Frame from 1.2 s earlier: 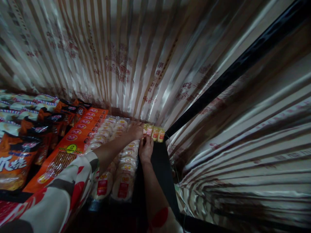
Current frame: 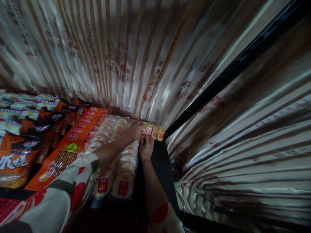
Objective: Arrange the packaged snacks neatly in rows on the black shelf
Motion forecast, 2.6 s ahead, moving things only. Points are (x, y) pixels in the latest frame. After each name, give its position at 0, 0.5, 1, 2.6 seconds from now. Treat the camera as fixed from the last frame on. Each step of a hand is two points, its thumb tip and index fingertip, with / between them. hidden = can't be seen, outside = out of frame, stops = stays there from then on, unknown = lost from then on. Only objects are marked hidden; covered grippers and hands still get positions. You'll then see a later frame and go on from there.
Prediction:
small yellow snack packet with red label: (145, 130) (145, 131) hidden (139, 138)
left hand: (142, 132)/(145, 126) (142, 131)/(144, 126) (145, 133)/(146, 129) outside

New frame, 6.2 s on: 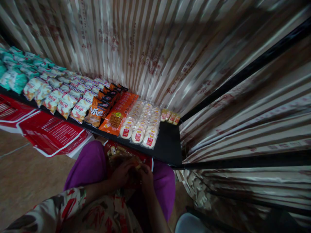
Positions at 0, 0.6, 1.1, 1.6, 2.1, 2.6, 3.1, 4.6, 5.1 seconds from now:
small yellow snack packet with red label: (138, 166) (141, 165) (146, 161) (151, 160) (157, 157) (168, 153) (170, 146) (172, 126) (172, 121)
left hand: (126, 173)/(135, 166) (133, 170)/(139, 166) (141, 167)/(146, 165) (148, 165)/(151, 164) (153, 163)/(157, 160) (162, 157)/(164, 156) (163, 152)/(167, 144) (172, 133)/(172, 132) (172, 128)/(172, 126)

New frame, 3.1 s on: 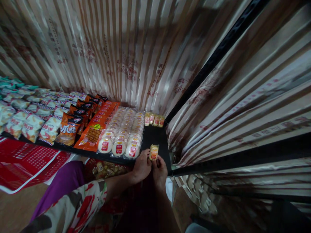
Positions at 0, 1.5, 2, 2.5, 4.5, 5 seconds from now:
small yellow snack packet with red label: (154, 153) (155, 130) (155, 124) (153, 121) stops
left hand: (147, 161)/(151, 151) (156, 137)/(157, 136) (155, 131)/(156, 130) (155, 131)/(157, 128) unknown
right hand: (154, 159)/(155, 156) (156, 136)/(156, 135) (156, 130)/(156, 129) (154, 126)/(155, 125) (156, 135)/(156, 134) (154, 148)/(152, 144)

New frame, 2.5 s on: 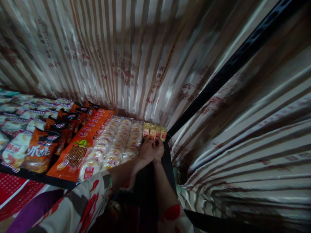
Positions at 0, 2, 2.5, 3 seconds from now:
right hand: (153, 141)/(154, 139) (156, 154)/(157, 152) (153, 175)/(151, 168) (139, 201)/(138, 193)

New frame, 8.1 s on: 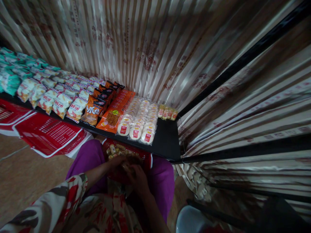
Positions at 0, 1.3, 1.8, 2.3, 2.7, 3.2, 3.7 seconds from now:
small yellow snack packet with red label: (126, 167) (135, 165) (138, 166) (145, 167) (149, 163) (153, 157) (158, 153)
left hand: (128, 161)/(128, 164) (134, 154)/(137, 161) unknown
right hand: (129, 173)/(129, 168) (140, 169)/(137, 169) (145, 167)/(142, 166) (153, 163)/(150, 162) (157, 157)/(152, 156) (160, 157)/(159, 153) (159, 156)/(159, 153)

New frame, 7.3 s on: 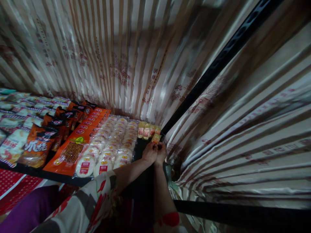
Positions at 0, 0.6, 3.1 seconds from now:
left hand: (157, 143)/(159, 144) (154, 145)/(153, 140) (168, 160)/(167, 153)

